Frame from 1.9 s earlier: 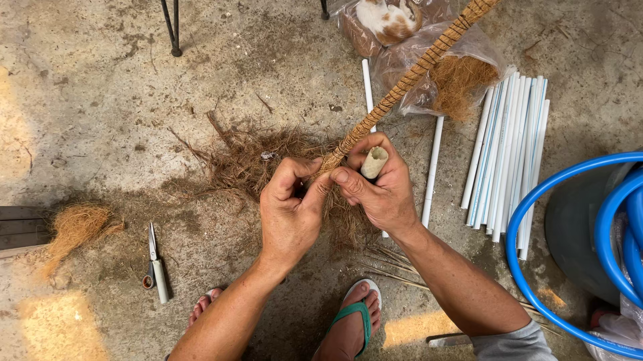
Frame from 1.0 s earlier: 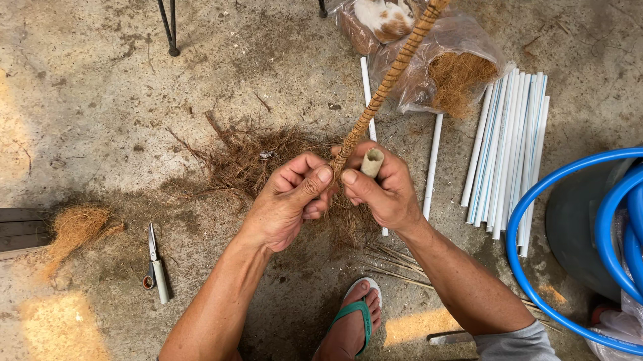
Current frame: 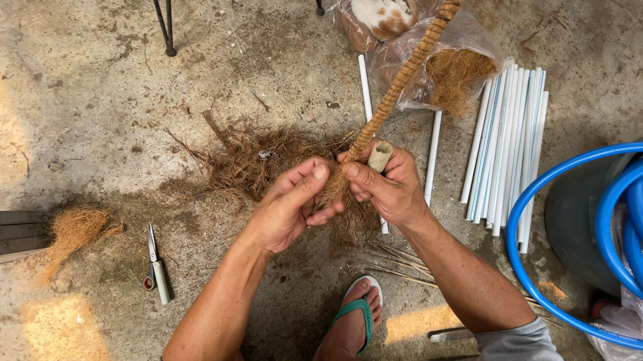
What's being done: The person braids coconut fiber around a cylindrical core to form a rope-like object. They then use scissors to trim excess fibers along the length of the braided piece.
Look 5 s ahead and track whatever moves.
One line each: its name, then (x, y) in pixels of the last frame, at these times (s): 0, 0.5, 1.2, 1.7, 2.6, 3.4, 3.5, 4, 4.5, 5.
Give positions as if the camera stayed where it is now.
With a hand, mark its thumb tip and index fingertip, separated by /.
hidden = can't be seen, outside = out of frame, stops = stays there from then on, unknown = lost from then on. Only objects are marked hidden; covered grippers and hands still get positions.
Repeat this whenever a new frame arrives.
coconut fiber wrapped stick: (397, 88) (384, 88) (397, 86) (378, 89) (375, 89) (409, 90) (409, 88) (389, 91) (395, 90) (383, 89)
left hand: (322, 171)/(335, 182) (330, 174)/(325, 176) (337, 178)/(328, 163) (318, 167)/(330, 168) (324, 165)/(329, 175) (336, 176)/(335, 168) (338, 180)/(336, 174) (328, 173)/(330, 180) (329, 172)/(325, 166) (341, 179)/(345, 172)
right hand: (352, 168)/(348, 167) (358, 162)/(355, 160) (346, 166)/(347, 165) (352, 161)/(353, 158) (357, 163)/(365, 156) (350, 167)/(345, 162) (353, 166)/(354, 164) (358, 168)/(345, 155) (347, 169)/(344, 152) (353, 166)/(353, 162)

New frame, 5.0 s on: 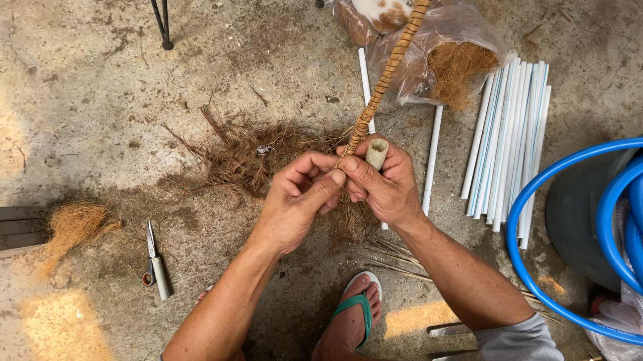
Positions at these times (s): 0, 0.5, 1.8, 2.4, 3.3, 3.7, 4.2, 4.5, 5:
coconut fiber wrapped stick: (384, 81) (365, 78) (384, 82) (392, 84) (385, 82) (407, 82) (388, 85) (392, 82) (394, 86)
left hand: (341, 174)/(345, 167) (327, 165)/(322, 156) (327, 167)/(323, 160) (340, 175)/(337, 171) (327, 167)/(326, 157) (332, 172)/(336, 173) (327, 170)/(327, 164) (328, 170)/(323, 148) (328, 173)/(336, 176)
right hand: (353, 161)/(353, 157) (350, 162)/(343, 146) (351, 163)/(359, 157) (350, 162)/(348, 165) (349, 164)/(349, 151) (353, 161)/(357, 161) (352, 161)/(355, 158) (347, 162)/(352, 156) (355, 165)/(355, 164)

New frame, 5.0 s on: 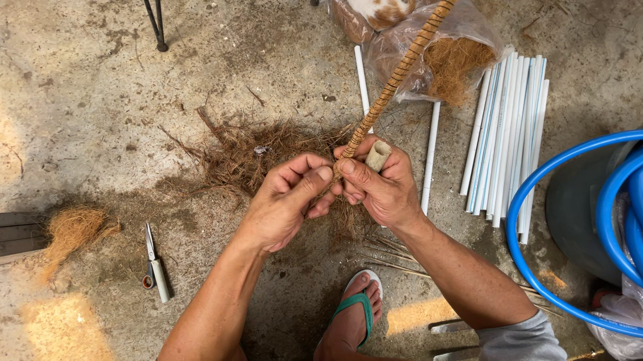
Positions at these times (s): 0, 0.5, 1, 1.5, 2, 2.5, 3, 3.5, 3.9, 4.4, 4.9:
coconut fiber wrapped stick: (393, 83) (376, 82) (406, 81) (393, 82) (413, 83) (404, 83) (397, 81) (415, 82) (393, 84) (430, 80) (378, 83)
tube spool of black thread: (376, 158) (364, 154) (371, 156) (379, 157) (369, 159) (373, 162) (362, 158) (372, 160) (365, 158) (369, 158) (374, 157)
left hand: (326, 171)/(334, 174) (323, 168)/(323, 161) (327, 178)/(332, 169) (320, 170)/(322, 169) (326, 172)/(320, 165) (326, 175)/(332, 181) (322, 166)/(321, 156) (329, 178)/(332, 170) (321, 171)/(326, 170) (330, 174)/(328, 168) (322, 169)/(323, 167)
right hand: (353, 163)/(354, 162) (350, 161)/(343, 152) (350, 165)/(344, 158) (357, 164)/(362, 161) (345, 173)/(347, 146) (347, 171)/(337, 160) (347, 162)/(342, 160) (347, 167)/(335, 159) (348, 166)/(345, 159) (345, 167)/(334, 160) (355, 165)/(354, 162)

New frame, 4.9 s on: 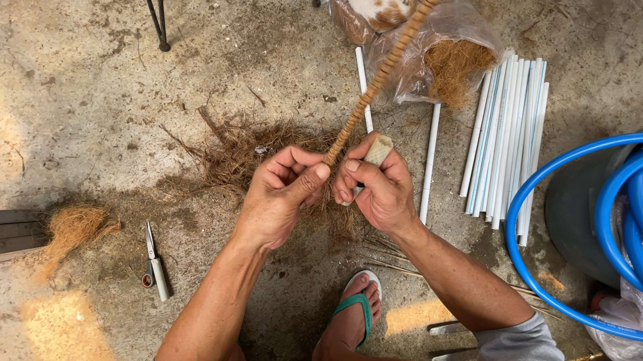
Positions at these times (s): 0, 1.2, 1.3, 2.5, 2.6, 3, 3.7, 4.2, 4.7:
coconut fiber wrapped stick: (377, 83) (192, 148) (174, 192) (328, 226) (329, 251) (112, 279) (301, 215) (102, 297) (96, 238)
tube spool of black thread: (374, 157) (362, 174) (354, 179) (358, 219) (347, 217) (309, 237) (349, 224) (311, 248) (312, 230)
left hand: (322, 169)/(323, 167) (356, 181)/(367, 164) (344, 162)/(353, 149) (310, 236)/(309, 242) (309, 256)/(307, 262) (274, 258)/(270, 259) (277, 224)/(281, 229) (266, 220)/(261, 224) (268, 294)/(269, 291)
right hand: (354, 166)/(353, 162) (369, 174)/(361, 164) (366, 174)/(360, 173) (337, 235)/(338, 226) (332, 241)/(338, 232) (303, 249)/(308, 240) (321, 241)/(340, 241) (292, 244)/(310, 249) (305, 257)/(318, 246)

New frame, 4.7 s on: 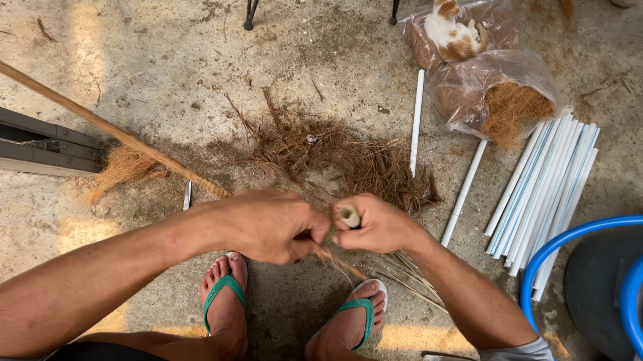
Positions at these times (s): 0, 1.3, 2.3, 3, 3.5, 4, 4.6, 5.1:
coconut fiber wrapped stick: (176, 167) (342, 172) (179, 207) (168, 199) (316, 201) (313, 200) (218, 242) (218, 243)
tube spool of black thread: (349, 217) (338, 210) (354, 211) (341, 196) (356, 187) (357, 188) (360, 190) (347, 196)
left hand: (302, 259)/(302, 257) (321, 183)/(318, 184) (333, 232)/(314, 196) (325, 233)/(299, 182) (331, 230)/(309, 200) (331, 220)/(314, 197) (331, 189)/(318, 200) (335, 174)/(317, 186)
right hand: (336, 239)/(350, 232) (319, 216)/(338, 205) (348, 220)/(341, 219) (326, 208)/(325, 190) (356, 184)/(361, 160) (346, 189)/(365, 172) (349, 195)/(370, 170) (331, 199)/(356, 155)

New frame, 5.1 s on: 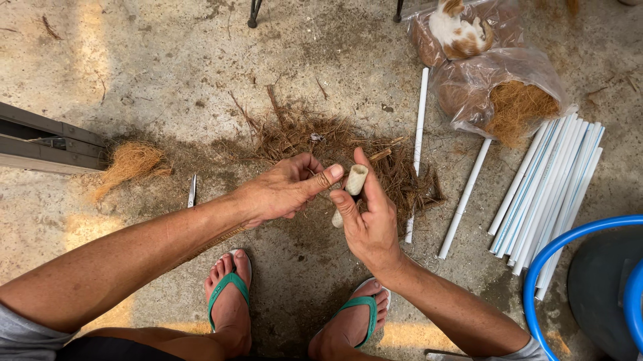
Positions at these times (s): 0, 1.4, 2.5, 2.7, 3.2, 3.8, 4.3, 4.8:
coconut fiber wrapped stick: (221, 239) (244, 228) (354, 161) (355, 166) (352, 169) (344, 178) (335, 182) (310, 172)
tube spool of black thread: (350, 194) (351, 249) (358, 211) (358, 222) (349, 231) (333, 237) (331, 232) (365, 198)
left hand: (338, 171)/(320, 184) (320, 142)/(330, 130) (337, 171)/(347, 172) (340, 175)/(352, 174) (333, 181)/(344, 182) (326, 187)/(330, 186) (318, 190)/(325, 188) (294, 181)/(296, 175)
right hand: (334, 197)/(359, 153) (318, 239)/(346, 232) (332, 189)/(345, 205) (335, 193)/(349, 213) (328, 199)/(345, 224) (324, 213)/(342, 233) (320, 218)/(330, 225) (343, 185)/(338, 183)

